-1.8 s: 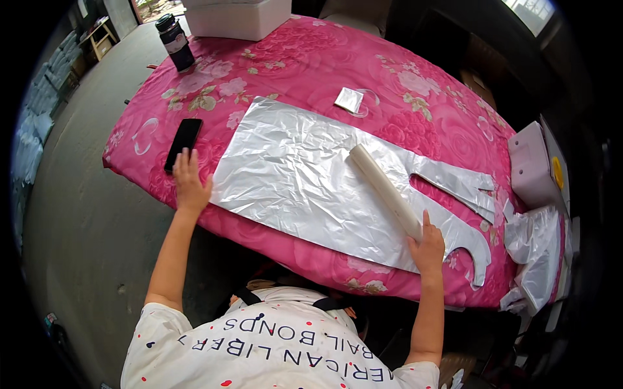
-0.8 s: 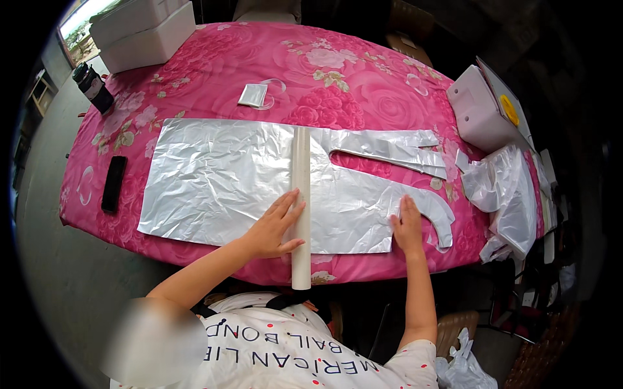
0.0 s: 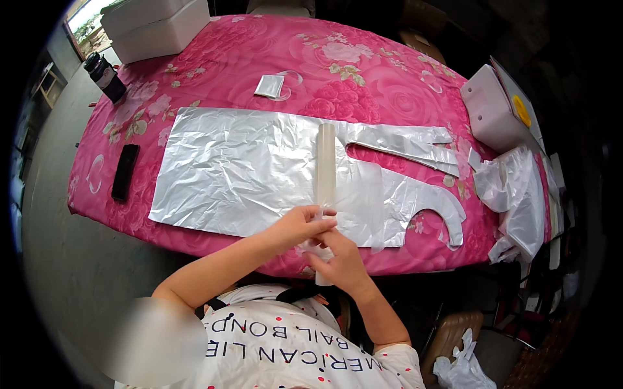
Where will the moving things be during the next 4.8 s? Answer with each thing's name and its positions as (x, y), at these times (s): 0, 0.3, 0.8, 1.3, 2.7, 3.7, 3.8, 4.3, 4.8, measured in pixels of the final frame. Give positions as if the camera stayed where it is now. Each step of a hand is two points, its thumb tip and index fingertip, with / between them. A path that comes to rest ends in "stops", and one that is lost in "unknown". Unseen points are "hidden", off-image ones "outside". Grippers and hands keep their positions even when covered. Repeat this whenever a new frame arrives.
cream plastic rolling tube: (325, 199) (324, 202) (330, 205) (330, 206) (327, 197) (219, 184) (213, 192) (193, 190) (189, 187)
black smartphone: (125, 172) (125, 172) (125, 172) (125, 172) (125, 172) (125, 172) (125, 172) (127, 167) (102, 139)
thin translucent plastic apron: (287, 178) (261, 182) (247, 175) (255, 174) (242, 165) (220, 169) (213, 175) (194, 163) (192, 159)
left hand: (334, 224)/(334, 217) (210, 196)/(214, 200) (290, 201)/(293, 175) (320, 212)/(320, 185) (301, 195)/(301, 165) (159, 202)/(161, 189) (156, 236)/(155, 222) (133, 186)/(108, 177) (111, 155)/(94, 144)
right hand: (309, 252)/(313, 235) (325, 263)/(347, 253) (320, 272)/(329, 272) (330, 207)/(340, 226) (234, 206)/(231, 173) (228, 205)/(215, 188) (223, 211)/(207, 190) (181, 211)/(172, 188) (177, 216)/(168, 192)

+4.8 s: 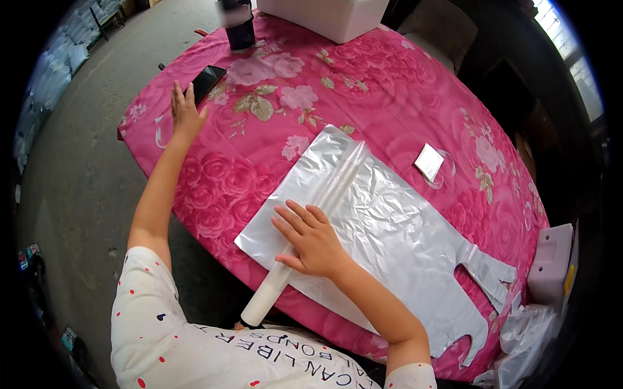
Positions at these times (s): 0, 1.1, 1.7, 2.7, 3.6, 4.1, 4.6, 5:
cream plastic rolling tube: (307, 231) (429, 284) (422, 310) (340, 305) (283, 332) (390, 296) (390, 296) (454, 292)
thin translucent plastic apron: (324, 201) (462, 273) (448, 294) (368, 287) (416, 281) (404, 266) (403, 269) (399, 278)
left hand: (205, 109)/(189, 84) (374, 356)/(372, 322) (378, 372)/(372, 354) (312, 333)/(306, 331) (233, 341)/(241, 328) (367, 321)/(389, 306) (350, 343)/(375, 316) (351, 344)/(378, 319)
right hand: (278, 257)/(276, 222) (444, 294)/(432, 247) (431, 317)/(419, 279) (429, 256)/(425, 256) (474, 257)/(471, 260) (445, 236)/(443, 240) (429, 269)/(438, 251) (442, 304)/(457, 290)

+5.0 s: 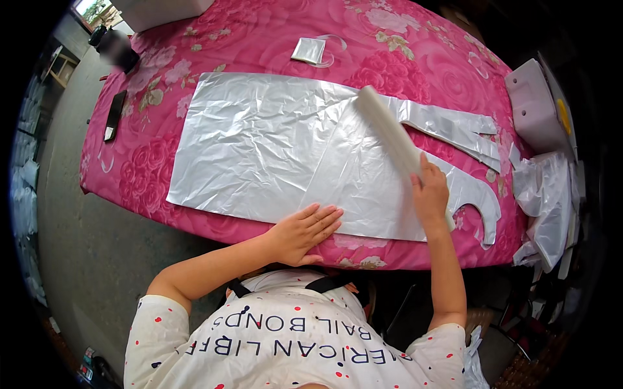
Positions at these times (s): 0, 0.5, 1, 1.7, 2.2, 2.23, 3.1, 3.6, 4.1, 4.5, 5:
cream plastic rolling tube: (411, 158) (331, 168) (341, 117) stops
thin translucent plastic apron: (336, 167) (332, 185) (326, 182) (322, 186) (326, 197) (325, 197) (335, 151) (334, 153) (326, 189) (328, 172) (331, 166)
left hand: (324, 260)/(338, 220) (318, 265)/(329, 228) (297, 259)/(309, 248) (294, 248)/(300, 243) (301, 218)/(318, 193) (301, 215)/(318, 192) (324, 202)/(327, 167) (313, 178)/(328, 160) (299, 214)/(319, 197) (311, 187)/(315, 154) (320, 170)/(302, 137)
right hand: (410, 179)/(417, 155) (353, 180)/(345, 156) (346, 190)/(329, 173) (345, 210)/(325, 191) (333, 200)/(325, 189) (333, 200)/(325, 189) (337, 179)/(345, 171) (348, 173)/(340, 153) (337, 205)/(328, 196) (343, 187)/(342, 186) (342, 172)/(345, 186)

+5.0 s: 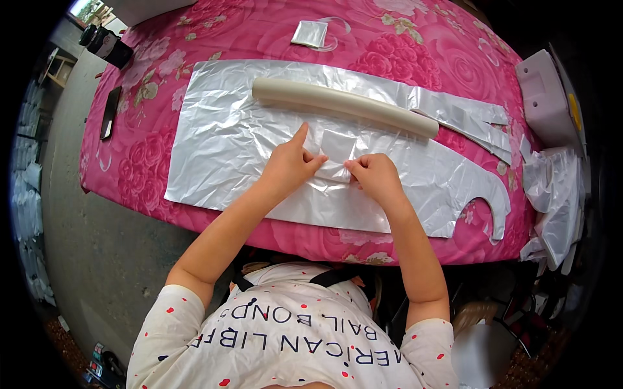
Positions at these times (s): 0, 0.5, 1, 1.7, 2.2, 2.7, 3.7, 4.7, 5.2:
cream plastic rolling tube: (348, 104) (348, 104) (348, 104) (348, 104) (348, 104) (350, 170) (370, 180) (381, 188) (375, 185)
thin translucent plastic apron: (336, 157) (344, 159) (328, 158) (270, 233) (328, 43) stops
thin translucent plastic apron: hidden hidden hidden hidden hidden (309, 140) (340, 152) (294, 142) (305, 138)
left hand: (324, 161)/(304, 126) (352, 194)/(341, 135) (305, 229)/(305, 199) (264, 242)/(264, 230) (277, 212)/(279, 189) (324, 215)/(326, 173) (395, 215)/(394, 183) (369, 187)/(372, 155) (363, 186)/(367, 156)
right hand: (348, 163)/(351, 178) (345, 171)/(354, 178) (319, 153)/(328, 121) (283, 223)/(284, 216) (348, 58)/(356, 55) (366, 201)/(374, 172) (407, 216)/(410, 207) (365, 260)/(373, 261) (405, 95)/(393, 108)

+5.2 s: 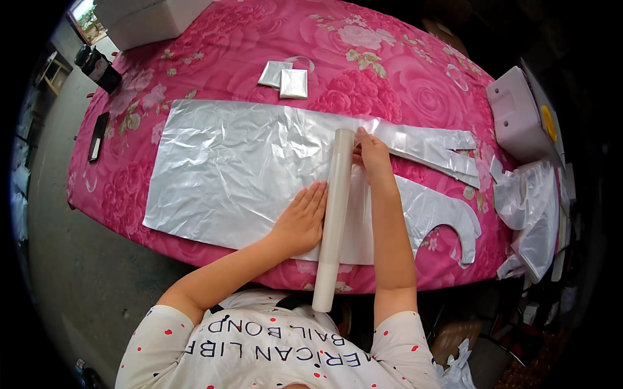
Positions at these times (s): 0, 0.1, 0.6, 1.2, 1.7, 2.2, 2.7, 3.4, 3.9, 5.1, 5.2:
cream plastic rolling tube: (336, 218) (336, 218) (336, 218) (338, 218) (304, 212) (206, 189) (184, 175) (287, 204) (254, 250) (269, 217) (274, 213)
thin translucent plastic apron: (268, 175) (266, 175) (263, 170) (260, 176) (268, 178) (194, 170) (180, 155) (295, 178) (282, 210) (294, 186) (294, 185)
left hand: (322, 219)/(326, 191) (321, 220)/(325, 191) (324, 221)/(326, 191) (308, 150)/(316, 147) (265, 126)/(268, 127) (158, 240)/(158, 225) (183, 255)/(172, 234) (252, 275)/(264, 265) (239, 287)/(240, 284) (246, 231)/(252, 206) (256, 221)/(262, 196)
right hand: (363, 130)/(353, 143) (391, 127)/(376, 124) (308, 106)/(296, 85) (328, 232)/(327, 212) (267, 238)/(257, 210) (199, 205)/(187, 182) (154, 170)/(178, 137) (264, 194)/(271, 183) (336, 143)/(337, 143) (326, 129)/(328, 133) (323, 128)/(326, 132)

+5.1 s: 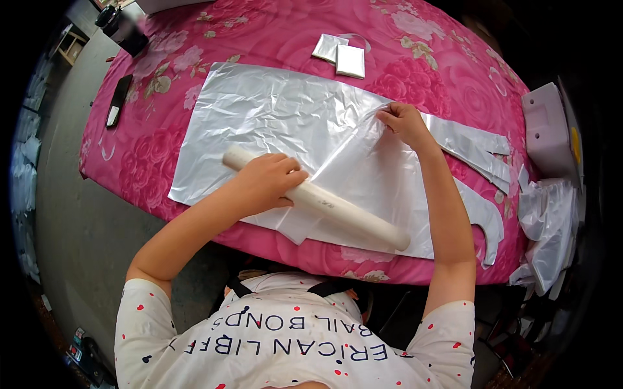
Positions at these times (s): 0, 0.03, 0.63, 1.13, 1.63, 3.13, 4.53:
cream plastic rolling tube: (316, 198) (323, 195) (321, 193) (416, 171) (354, 127) stops
thin translucent plastic apron: (341, 167) (342, 167) (339, 160) (339, 173) (333, 183) (341, 155) (331, 208)
left hand: (292, 211)/(303, 185) (305, 202)/(316, 176) (313, 269)/(329, 226) (309, 267)/(333, 226) (316, 276)/(337, 247) (327, 207)/(336, 170) (304, 228)/(325, 212)
right hand: (382, 114)/(383, 119) (379, 114)/(380, 118) (339, 182)/(347, 161) (418, 190)/(429, 169) (365, 140)/(366, 115) (345, 175)/(347, 185) (348, 225)/(341, 218)

